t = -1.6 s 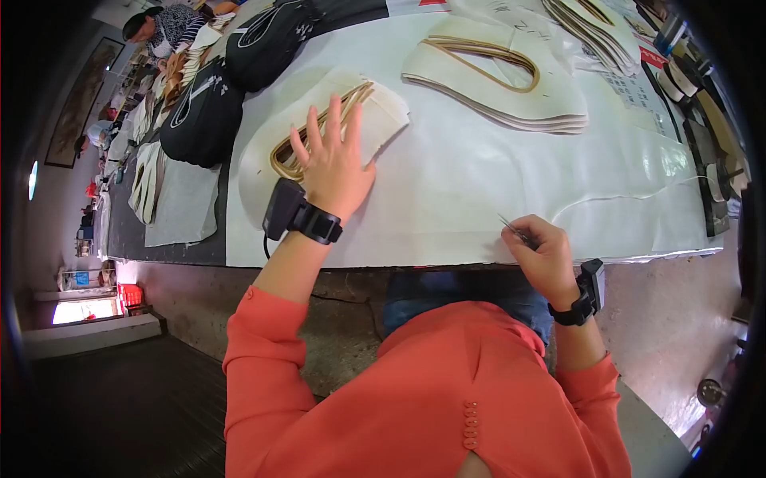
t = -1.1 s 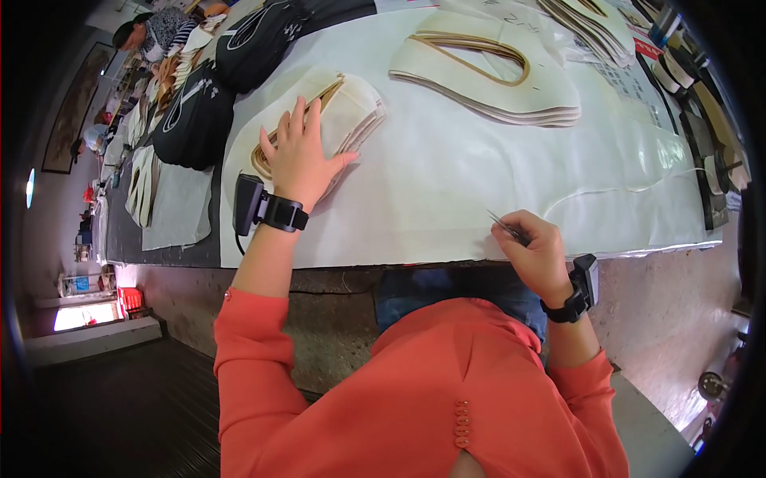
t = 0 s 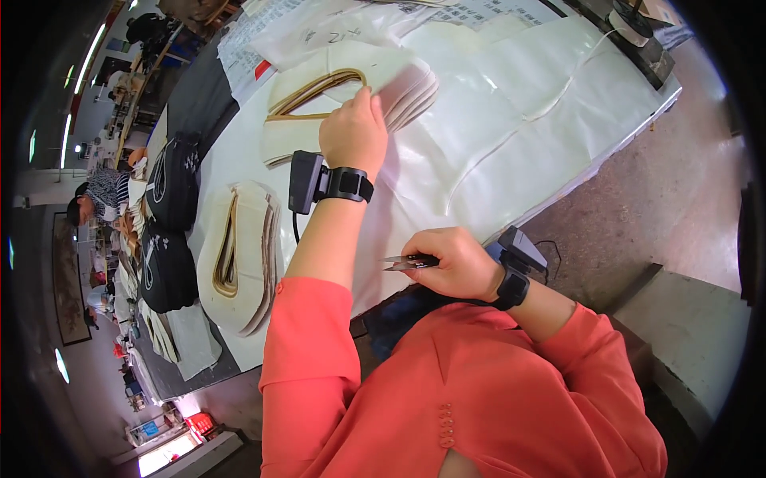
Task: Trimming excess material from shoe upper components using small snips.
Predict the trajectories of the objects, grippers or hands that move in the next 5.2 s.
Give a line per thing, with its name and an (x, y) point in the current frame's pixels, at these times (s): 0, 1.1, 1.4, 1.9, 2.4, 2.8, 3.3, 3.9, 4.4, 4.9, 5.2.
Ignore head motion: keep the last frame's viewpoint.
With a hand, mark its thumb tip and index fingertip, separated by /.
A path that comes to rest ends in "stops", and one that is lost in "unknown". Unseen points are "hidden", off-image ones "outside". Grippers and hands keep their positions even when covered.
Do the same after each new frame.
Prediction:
small black thread snips: (413, 262) (498, 149) (483, 150) (420, 138) (273, 209) (329, 212) (328, 221) (326, 206) (353, 192) (411, 264) (415, 270)
cream shoe upper with tan trim: (329, 105) (364, 215) (367, 218) (394, 237) (407, 245) (413, 252) (413, 253) (413, 249) (416, 249) (394, 248) (397, 248)
thin white reinforcing tape: (521, 125) (521, 127) (521, 127) (417, 166) (271, 238) (339, 250) (341, 255) (343, 245) (350, 220) (372, 242) (376, 238)
left hand: (381, 100)/(365, 95) (387, 308)/(386, 282) (359, 297)/(351, 273) (395, 306)/(387, 280) (410, 303)/(408, 280) (354, 290)/(334, 268) (357, 290)/(337, 270) (351, 284)/(341, 267) (345, 260)/(344, 245) (344, 260)/(345, 245) unknown
right hand: (408, 271)/(405, 258) (463, 155)/(485, 170) (478, 165)/(481, 152) (436, 132)/(430, 125) (286, 229)/(290, 217) (341, 232)/(350, 220) (340, 235)/(349, 224) (339, 217)/(346, 203) (361, 200)/(363, 190) (421, 257)/(399, 249) (426, 261)/(406, 255)

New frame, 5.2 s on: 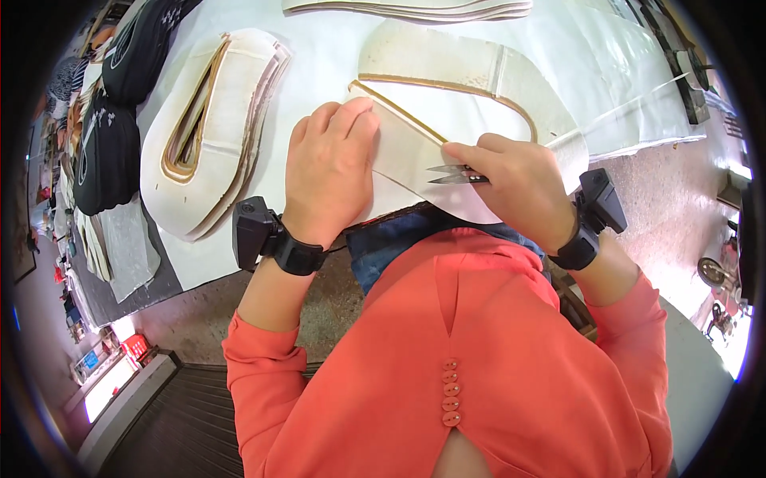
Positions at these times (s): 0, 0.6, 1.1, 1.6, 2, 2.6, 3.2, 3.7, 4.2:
small black thread snips: (460, 174) (452, 187) (453, 183) (470, 176) (481, 183) (504, 147) (500, 125) stops
cream shoe upper with tan trim: (431, 146) (433, 147) (441, 139) (449, 140) (448, 146) (441, 144) (441, 125) stops
thin white reinforcing tape: (413, 125) (415, 126) (421, 122) (412, 144) (424, 146) (447, 144) (468, 150) (470, 148) (485, 150)
right hand: (475, 168)/(454, 154) (453, 207)/(463, 168) (480, 200)/(460, 145) (492, 174)/(471, 150) (503, 181)/(478, 157) (506, 150)/(500, 127) (495, 146)/(502, 150) (496, 146)/(507, 147) (504, 146)/(510, 149)

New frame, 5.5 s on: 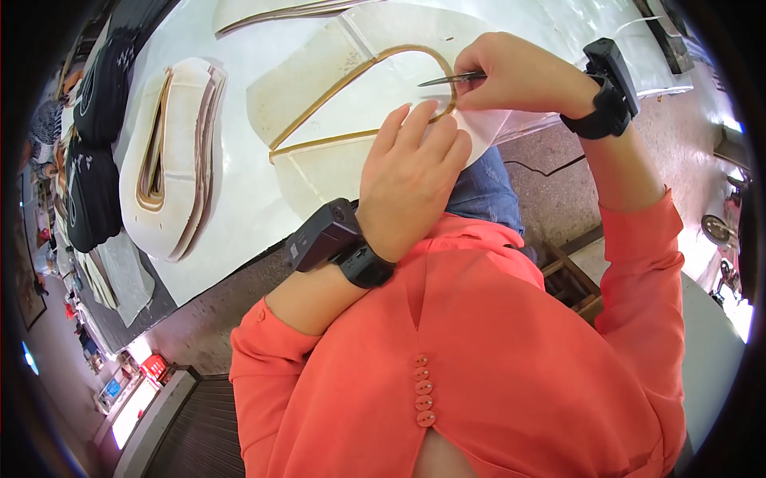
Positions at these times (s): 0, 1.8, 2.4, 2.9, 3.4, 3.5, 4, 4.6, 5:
small black thread snips: (455, 79) (441, 85) (444, 75) (435, 66) (428, 105) (411, 124) (391, 134) (392, 124) (391, 111)
cream shoe upper with tan trim: (377, 108) (372, 107) (372, 107) (373, 106) (366, 118) (356, 128) (335, 136) stops
thin white reinforcing tape: (455, 114) (443, 124) (447, 111) (447, 99) (431, 134) (411, 147) (388, 161) (396, 153) (399, 140)
left hand: (450, 155)/(455, 141) (426, 175)/(440, 156) (435, 161)/(447, 141) (437, 149)/(451, 127) (382, 214)/(385, 180) (357, 210)/(357, 178) (385, 202)/(388, 182) (382, 195)/(396, 172) (390, 190)/(397, 171)
right hand: (465, 99)/(478, 88) (453, 105)/(463, 93) (455, 100)/(471, 87) (450, 86)/(461, 73) (441, 119)/(447, 107) (423, 133)/(431, 124) (395, 150)/(409, 137) (404, 136)/(416, 122) (407, 131)/(415, 114)

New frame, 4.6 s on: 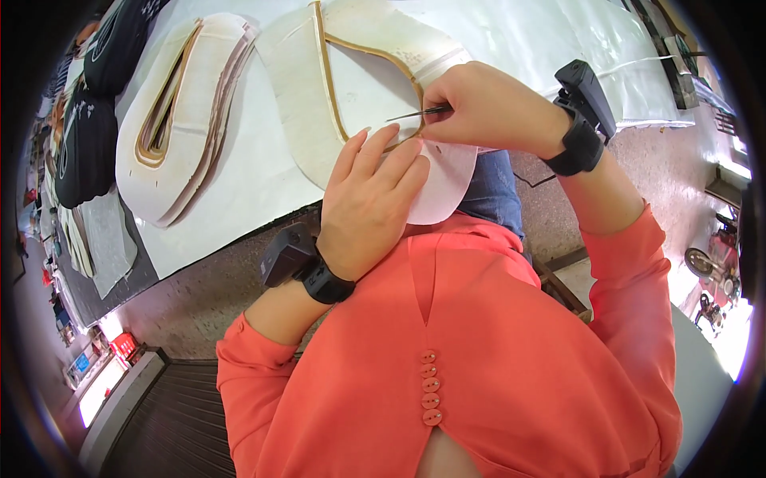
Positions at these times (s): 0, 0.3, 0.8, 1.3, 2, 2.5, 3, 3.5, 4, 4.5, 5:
small black thread snips: (423, 112) (423, 100) (418, 112) (411, 106) (414, 107) (424, 92) (414, 102) (404, 101) (419, 93) (425, 82) (422, 77)
thin white reinforcing tape: (423, 140) (428, 128) (415, 141) (414, 137) (413, 143) (420, 130) (415, 137) (411, 138) (417, 129) (420, 125) (423, 120)
left hand: (402, 180)/(422, 158) (413, 175)/(423, 157) (395, 184)/(413, 166) (400, 181)/(416, 160) (391, 188)/(407, 172) (392, 180)/(412, 166) (398, 182)/(412, 168) (398, 185)/(410, 173) (395, 178)/(417, 160) (406, 175)/(420, 153) (401, 184)/(412, 161)
right hand: (434, 125)/(445, 115) (437, 121)/(445, 106) (418, 133)/(437, 125) (423, 131)/(429, 118) (428, 128)/(435, 119) (437, 112)/(444, 101) (425, 125)/(439, 115) (417, 124)/(424, 114) (430, 113)/(441, 103) (434, 107)/(448, 99) (432, 100)/(437, 87)

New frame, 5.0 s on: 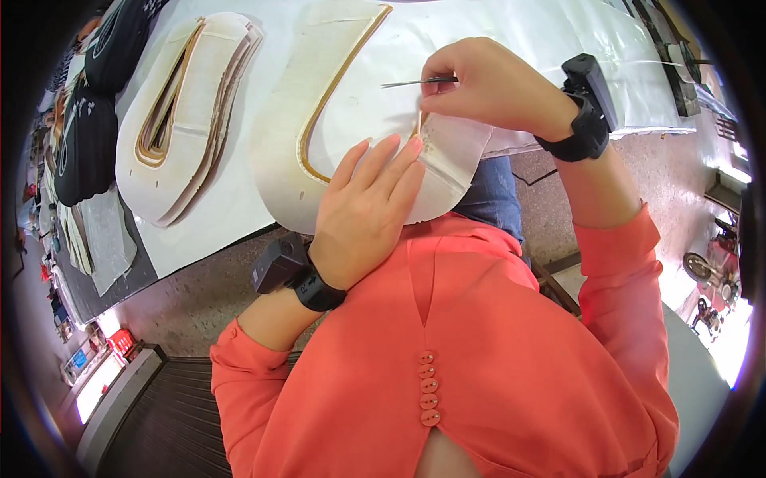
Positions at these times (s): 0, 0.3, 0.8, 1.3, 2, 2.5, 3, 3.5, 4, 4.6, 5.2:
small black thread snips: (424, 81) (431, 78) (460, 61) (446, 46) (447, 72) (449, 57) (458, 52) (495, 135) (530, 120) (496, 107) (466, 132)
cream shoe upper with tan trim: (359, 125) (364, 126) (365, 125) (370, 122) (374, 134) (376, 133) (377, 131) (386, 137) (387, 139) (385, 135) (387, 144)
thin white reinforcing tape: (424, 124) (426, 122) (443, 102) (438, 99) (441, 107) (446, 93) (451, 78) (474, 102) (489, 108) (594, 79) (594, 79)
left hand: (401, 188)/(413, 165) (409, 184)/(415, 162) (423, 161)/(429, 146) (424, 162)/(429, 149) (432, 153)/(433, 144) (435, 140)/(440, 127) (443, 120)/(450, 105) (435, 121)/(451, 100) (443, 124)/(459, 91) (448, 125)/(466, 94) (348, 93)/(356, 56)
right hand: (434, 105)/(438, 91) (441, 103)/(455, 95) (460, 87)/(465, 75) (446, 74)/(462, 66) (451, 96)/(463, 85) (454, 83)/(466, 76) (462, 76)/(467, 70) (509, 129)/(502, 120) (513, 128)/(523, 112) (501, 106)/(520, 116) (459, 151)/(457, 130)

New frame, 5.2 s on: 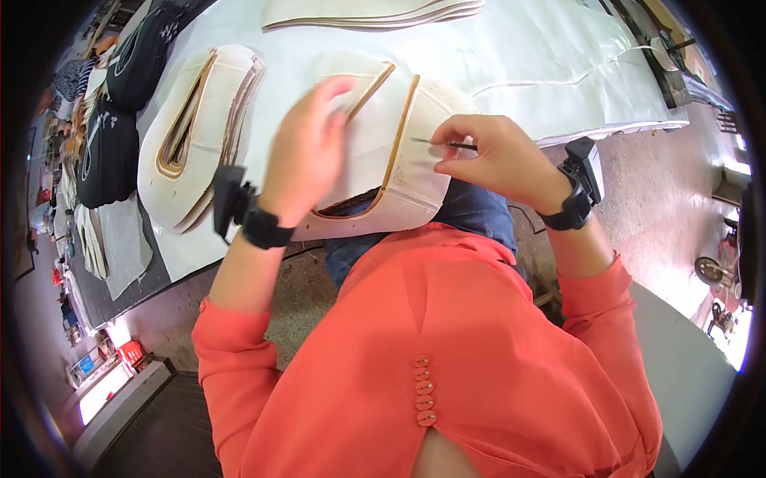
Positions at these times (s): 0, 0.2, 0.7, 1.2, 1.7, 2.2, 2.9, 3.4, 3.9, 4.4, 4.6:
small black thread snips: (449, 145) (438, 144) (441, 134) (447, 131) (471, 118) (469, 137) (478, 132) (566, 78) (536, 58) (287, 51) (274, 26)
cream shoe upper with tan trim: (371, 155) (366, 155) (294, 124) (229, 130) (205, 136) stops
cream shoe upper with tan trim: (365, 8) (365, 8) (365, 8) (365, 8) (365, 8) outside outside (384, 108) (389, 119) (411, 129) (409, 135)
thin white reinforcing tape: (557, 82) (557, 82) (557, 82) (557, 82) (557, 82) (557, 82) (557, 82) (532, 84) (513, 68) (264, 92) (256, 83)
left hand: (342, 114)/(348, 81) (264, 160)/(253, 189) (189, 126)/(190, 124) (142, 177)/(137, 175) (258, 48)/(252, 38) (413, 19)/(399, 20) (369, 6)/outside (364, 206)/(374, 185) (371, 205)/(366, 166) (434, 206)/(432, 171) (427, 212)/(430, 178)
right hand: (443, 162)/(442, 144) (440, 166)/(436, 142) (427, 145)/(430, 131) (431, 140)/(433, 134) (450, 126)/(440, 129) (436, 141)/(442, 144) (442, 139)/(447, 146) (544, 83)/(547, 76) (529, 65)/(531, 61) (287, 65)/(293, 52) (270, 66)/(277, 61)

